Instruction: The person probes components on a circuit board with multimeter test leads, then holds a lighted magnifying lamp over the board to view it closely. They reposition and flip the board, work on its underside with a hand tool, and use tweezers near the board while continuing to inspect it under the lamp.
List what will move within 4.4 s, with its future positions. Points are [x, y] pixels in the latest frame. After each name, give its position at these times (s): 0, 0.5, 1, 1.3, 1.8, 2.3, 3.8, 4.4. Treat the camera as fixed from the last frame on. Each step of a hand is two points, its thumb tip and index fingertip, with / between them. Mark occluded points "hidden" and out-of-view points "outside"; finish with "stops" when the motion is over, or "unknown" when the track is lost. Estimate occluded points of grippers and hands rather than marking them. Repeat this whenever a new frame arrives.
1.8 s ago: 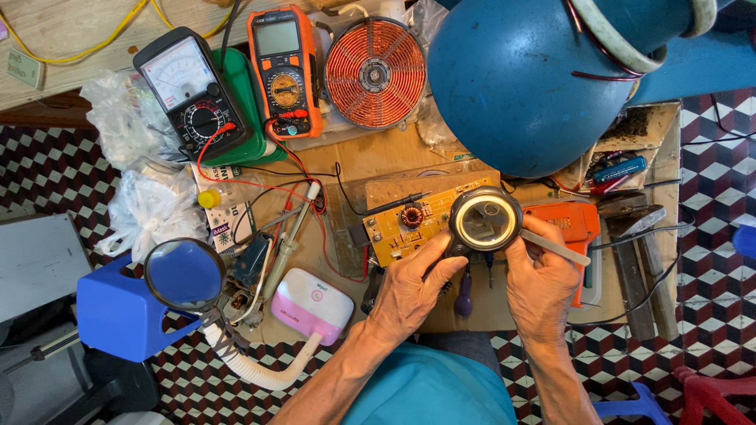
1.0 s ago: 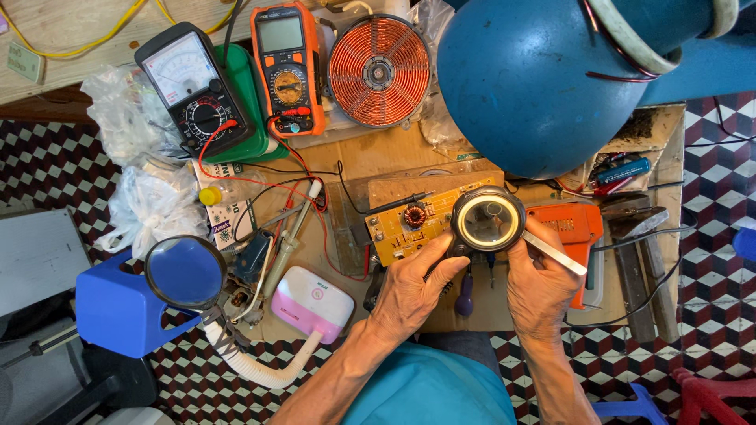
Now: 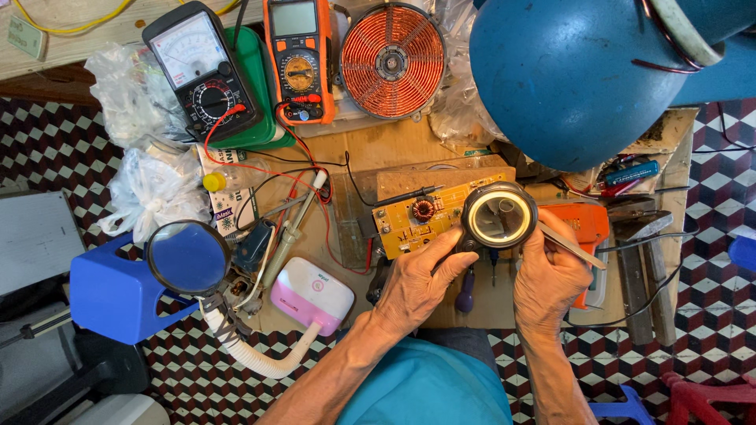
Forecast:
metal tweezers: [568, 244] [569, 245] [567, 248] [564, 249] [570, 251] [566, 249] [579, 254] [589, 261]
right hand: [527, 222]/[534, 209] [526, 223]/[534, 211] [528, 224]/[534, 213] [526, 225]/[532, 212] [534, 225]/[534, 213] [530, 226]/[530, 213] [550, 230]/[546, 220] [555, 237]/[557, 227]

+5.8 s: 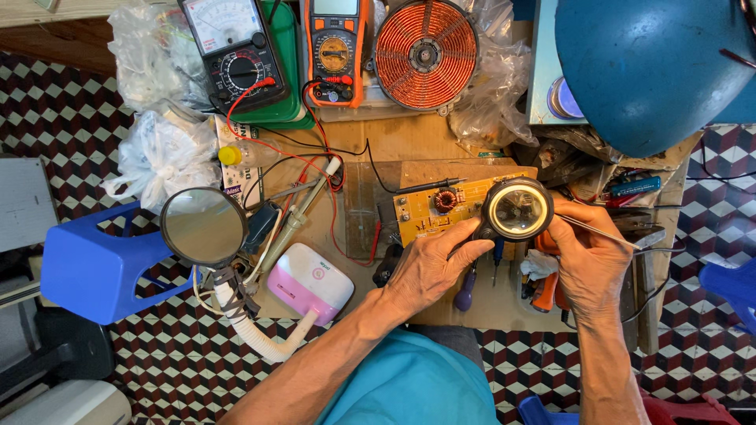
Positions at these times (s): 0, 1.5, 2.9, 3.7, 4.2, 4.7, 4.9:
black lighted magnifier: [517, 210] [518, 209] [517, 208] [513, 209] [512, 209] [452, 210] [447, 224]
metal tweezers: [593, 230] [589, 228] [592, 224] [593, 225] [630, 223] [614, 261] [612, 267]
left hand: [486, 248]/[484, 223] [485, 248]/[485, 225] [484, 248]/[483, 225] [478, 247]/[477, 223] [479, 247]/[477, 222] [435, 255]/[433, 234] [430, 267]/[429, 255]
right hand: [550, 219]/[556, 206] [547, 221]/[550, 206] [548, 213]/[551, 204] [549, 214]/[552, 204] [594, 209]/[604, 210] [600, 246]/[600, 243] [599, 253]/[597, 250]

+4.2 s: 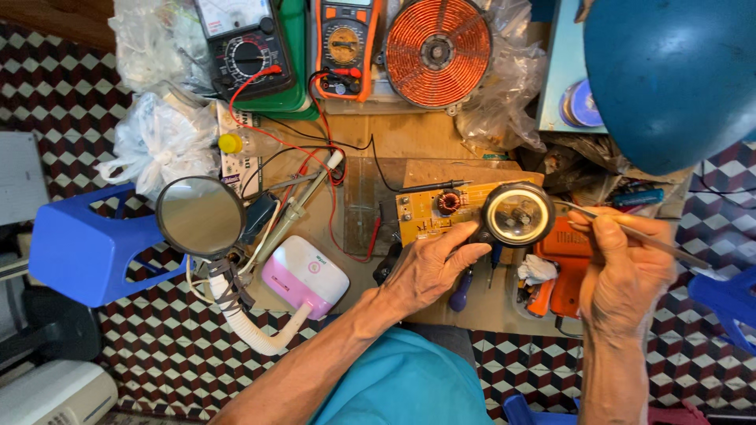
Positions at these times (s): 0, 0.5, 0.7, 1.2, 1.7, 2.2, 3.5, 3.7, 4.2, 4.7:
black lighted magnifier: [517, 215] [457, 212] [451, 226] [456, 203] [490, 191] [475, 192] [459, 190] [460, 189] [460, 184] [442, 181]
metal tweezers: [635, 235] [615, 271] [613, 277] [612, 300] [602, 312] [596, 306] [586, 315] [587, 314] [584, 306] [575, 285]
left hand: [482, 252]/[481, 226] [437, 257]/[435, 234] [431, 269]/[430, 256] [447, 260]/[459, 247] [478, 256]/[496, 237] [465, 250]/[491, 235] [452, 249]/[487, 234] [456, 253]/[485, 234] [472, 249]/[489, 234] [496, 269]/[501, 242]
right hand: [600, 219]/[610, 220] [602, 255]/[602, 252] [601, 263]/[598, 259] [593, 284]/[596, 276] [571, 292]/[575, 286] [567, 286]/[572, 280] [550, 300]/[564, 290] [550, 303]/[564, 292] [566, 305]/[575, 290] [578, 278]/[562, 267]

